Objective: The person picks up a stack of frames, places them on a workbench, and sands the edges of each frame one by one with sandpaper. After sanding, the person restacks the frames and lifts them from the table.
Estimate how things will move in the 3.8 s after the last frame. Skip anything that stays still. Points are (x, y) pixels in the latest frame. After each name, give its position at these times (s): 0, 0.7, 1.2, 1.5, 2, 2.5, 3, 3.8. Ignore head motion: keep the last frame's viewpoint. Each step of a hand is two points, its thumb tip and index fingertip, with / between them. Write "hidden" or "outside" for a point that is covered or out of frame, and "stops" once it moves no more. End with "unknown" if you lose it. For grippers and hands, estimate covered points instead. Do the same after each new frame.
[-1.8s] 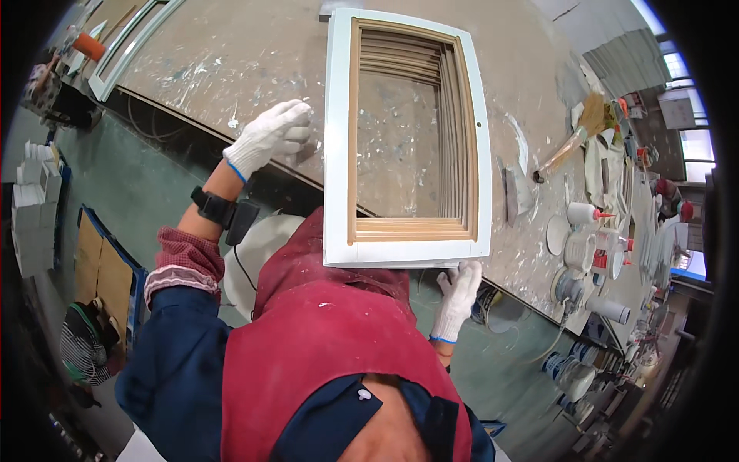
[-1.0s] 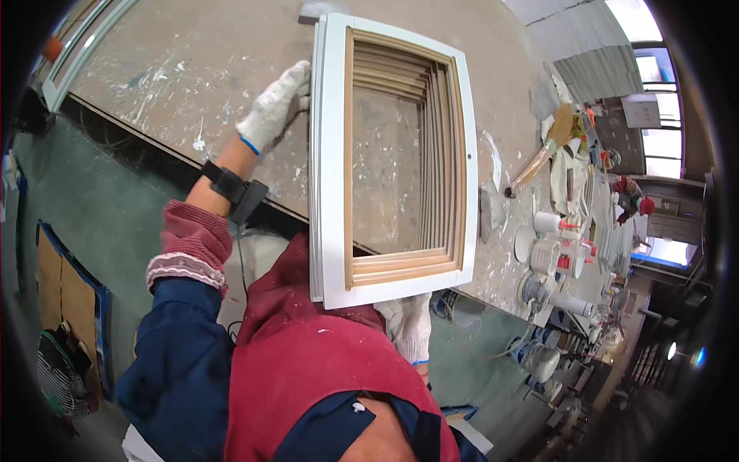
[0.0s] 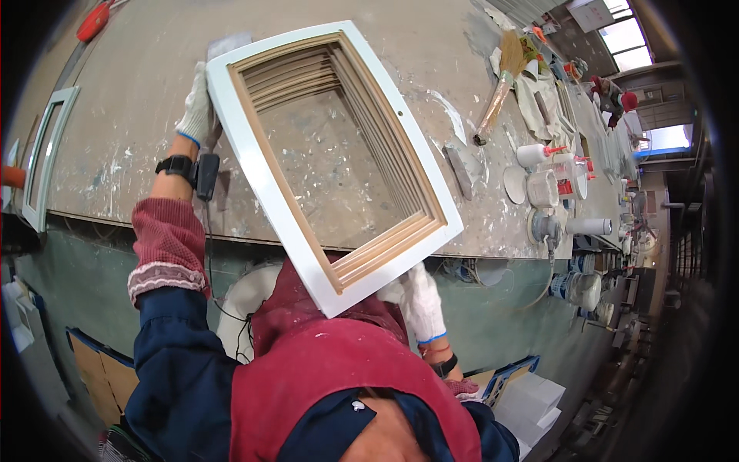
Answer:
stack of white wooden frames: (331, 164) (296, 175) (316, 175) (325, 167) (323, 168) (319, 167) (315, 161) (335, 149)
left hand: (201, 66)/(225, 68) (178, 263)/(155, 262) (140, 310)/(165, 251) (187, 260)/(169, 218) (203, 260)/(171, 228) (183, 234)/(172, 220) (191, 236)/(185, 227) (232, 253)/(220, 240)
right hand: (419, 257)/(397, 260) (450, 150)/(421, 155) (457, 176)/(429, 155) (451, 175)/(427, 160) (450, 177)/(442, 163) (441, 167)/(441, 159) (433, 156)/(432, 153) (452, 144)/(461, 130)

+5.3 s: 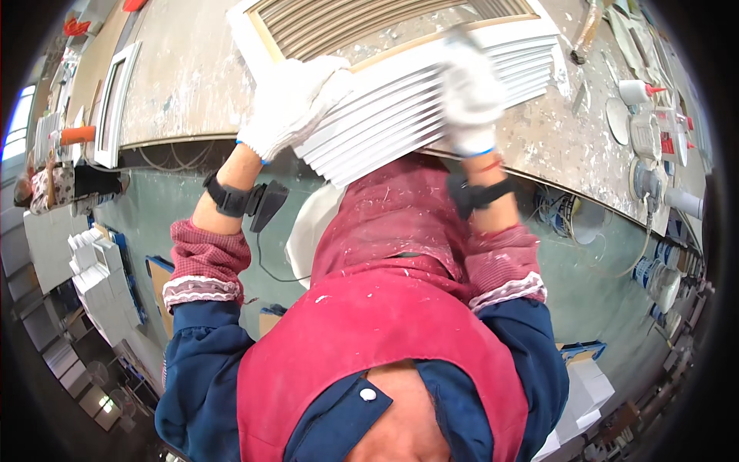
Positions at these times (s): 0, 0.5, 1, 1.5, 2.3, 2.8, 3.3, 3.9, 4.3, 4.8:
stack of white wooden frames: (398, 52) (391, 58) (396, 58) (390, 58) (396, 46) (393, 34) (386, 28) (382, 38) (390, 26) (393, 41)
gray sandpaper sheet: (464, 49) (377, 101) (337, 174) (395, 137) (526, 57) (335, 133) (320, 136) (569, 115) hidden hidden
left hand: (344, 84)/(341, 67) (336, 79)/(341, 55) (338, 78)/(339, 54) (336, 77)/(338, 55) (346, 81)/(358, 58) (353, 76)/(370, 53) (356, 81)/(341, 79) (285, 91)/(258, 64) (310, 135)/(326, 131) (312, 146)/(367, 122)
right hand: (448, 74)/(444, 58) (369, 127)/(361, 114) (349, 186)/(340, 173) (385, 153)/(383, 141) (518, 54)/(524, 46) (325, 163)/(323, 153) (319, 163)/(304, 152) (575, 87)/(591, 81) (417, 31)/(409, 11) (392, 104)/(396, 94)

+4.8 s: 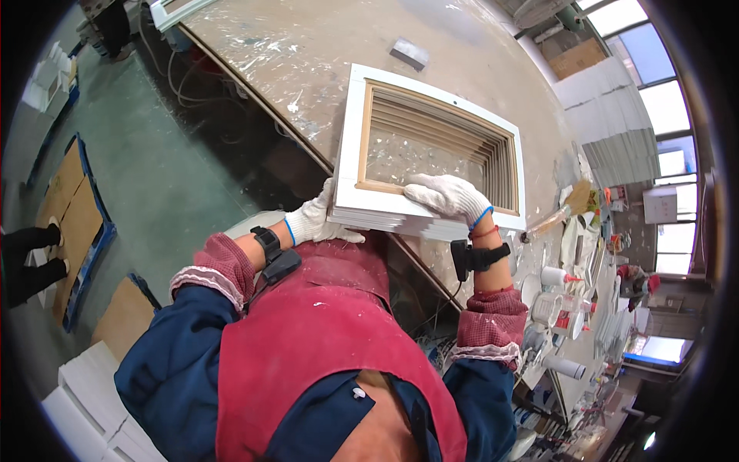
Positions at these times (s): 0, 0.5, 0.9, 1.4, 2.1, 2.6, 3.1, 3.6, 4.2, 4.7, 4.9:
stack of white wooden frames: (427, 156) (399, 190) (396, 191) (365, 101) (461, 121) (413, 165) (404, 174) (399, 174) (407, 155) (401, 147) (391, 144)
left hand: (325, 176)/(365, 192) (306, 239)/(321, 227) (311, 243)/(326, 235) (276, 92)/(290, 84) (504, 188)/(518, 128) (462, 248)/(469, 226) (441, 266)/(451, 253) (251, 154)/(275, 157) (281, 120)/(297, 118) (284, 102)/(302, 94) (267, 110)/(297, 94)
right hand: (410, 193)/(408, 189) (379, 251)/(382, 208) (381, 262)/(379, 211) (375, 122)/(378, 83) (410, 199)/(403, 172) (390, 238)/(391, 215) (395, 255)/(379, 249) (522, 268)/(510, 261) (482, 117)/(481, 118) (451, 91)/(452, 96) (436, 90)/(437, 92)

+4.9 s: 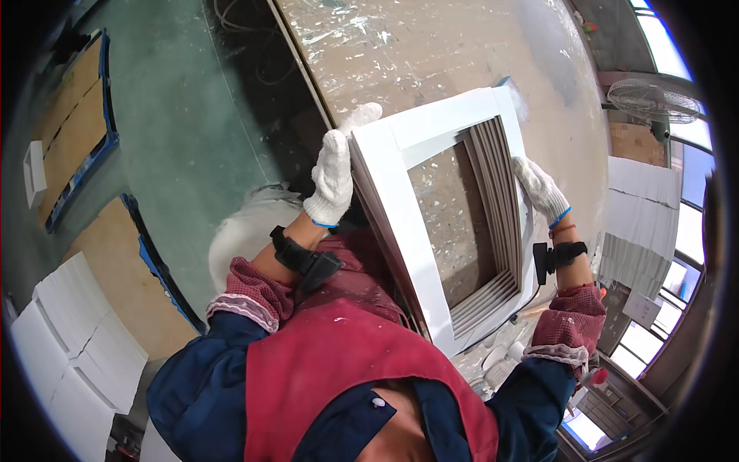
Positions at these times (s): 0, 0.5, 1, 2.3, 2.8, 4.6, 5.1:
stack of white wooden frames: (448, 214) (444, 210) (437, 223) (467, 266) (476, 271) (481, 286) (464, 240)
left hand: (327, 135)/(370, 111) (326, 85)/(369, 95) (373, 77)/(384, 108) (439, 186)/(473, 139) (419, 316)/(456, 275) (428, 326)/(449, 302) (445, 142)/(454, 90)
right hand: (519, 166)/(515, 159) (537, 213)/(549, 195) (486, 328)/(479, 300) (454, 351)/(456, 326) (427, 312)/(457, 320) (426, 324)/(468, 324) (478, 325)/(493, 298)

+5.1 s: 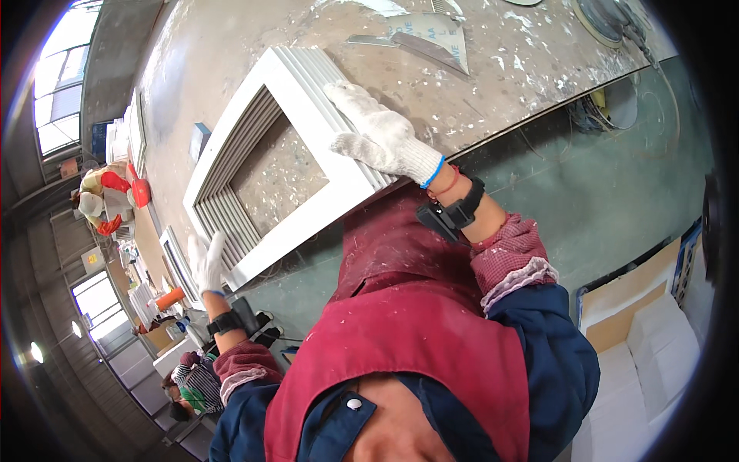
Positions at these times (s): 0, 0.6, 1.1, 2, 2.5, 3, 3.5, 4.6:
stack of white wooden frames: (283, 164) (290, 169) (299, 171) (292, 172) (280, 167) (271, 169) stops
gray sandpaper sheet: (430, 42) (430, 42) (430, 42) (430, 42) (422, 34) (329, 141) (329, 147) (347, 177)
left hand: (220, 232)/(202, 226) (205, 251)/(224, 242) (213, 274)/(230, 261) (212, 266)/(226, 256) (297, 248)/(256, 194) (331, 225)/(301, 184) (332, 231)/(304, 184) (332, 234)/(311, 197)
right hand: (326, 147)/(332, 88) (324, 156)/(335, 93) (332, 135)/(343, 81) (326, 137)/(337, 89) (413, 67)/(418, 32) (352, 162)/(345, 140) (351, 184)/(355, 162) (345, 209)/(344, 193)

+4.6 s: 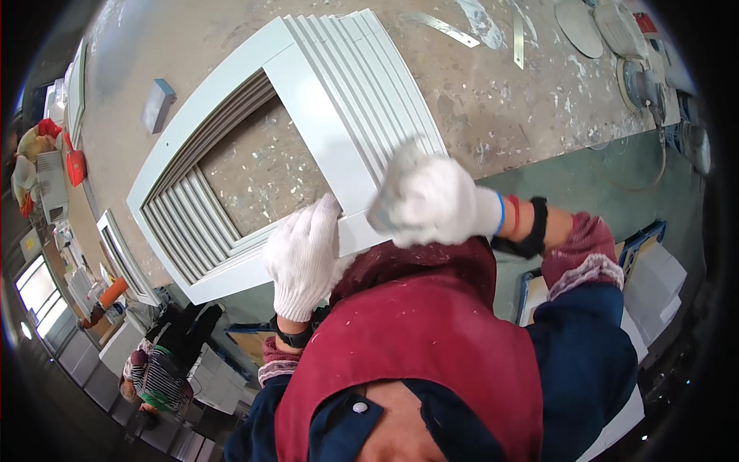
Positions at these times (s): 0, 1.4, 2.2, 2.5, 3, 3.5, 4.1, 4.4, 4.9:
stack of white wooden frames: (283, 156) (294, 154) (304, 153) (297, 152) (274, 152) (273, 160) (264, 168) stops
gray sandpaper sheet: (395, 185) hidden (438, 192) (422, 211) (379, 165) (394, 195) (338, 134) (362, 178) (360, 162)
right hand: (388, 222)/(390, 203) (339, 21)/(342, 17) (431, 213)/(428, 199) (446, 217)/(451, 204) (371, 220)/(373, 191) (386, 227)/(371, 205) (350, 170)/(350, 152) (353, 196)/(346, 183) (342, 200)/(339, 169)

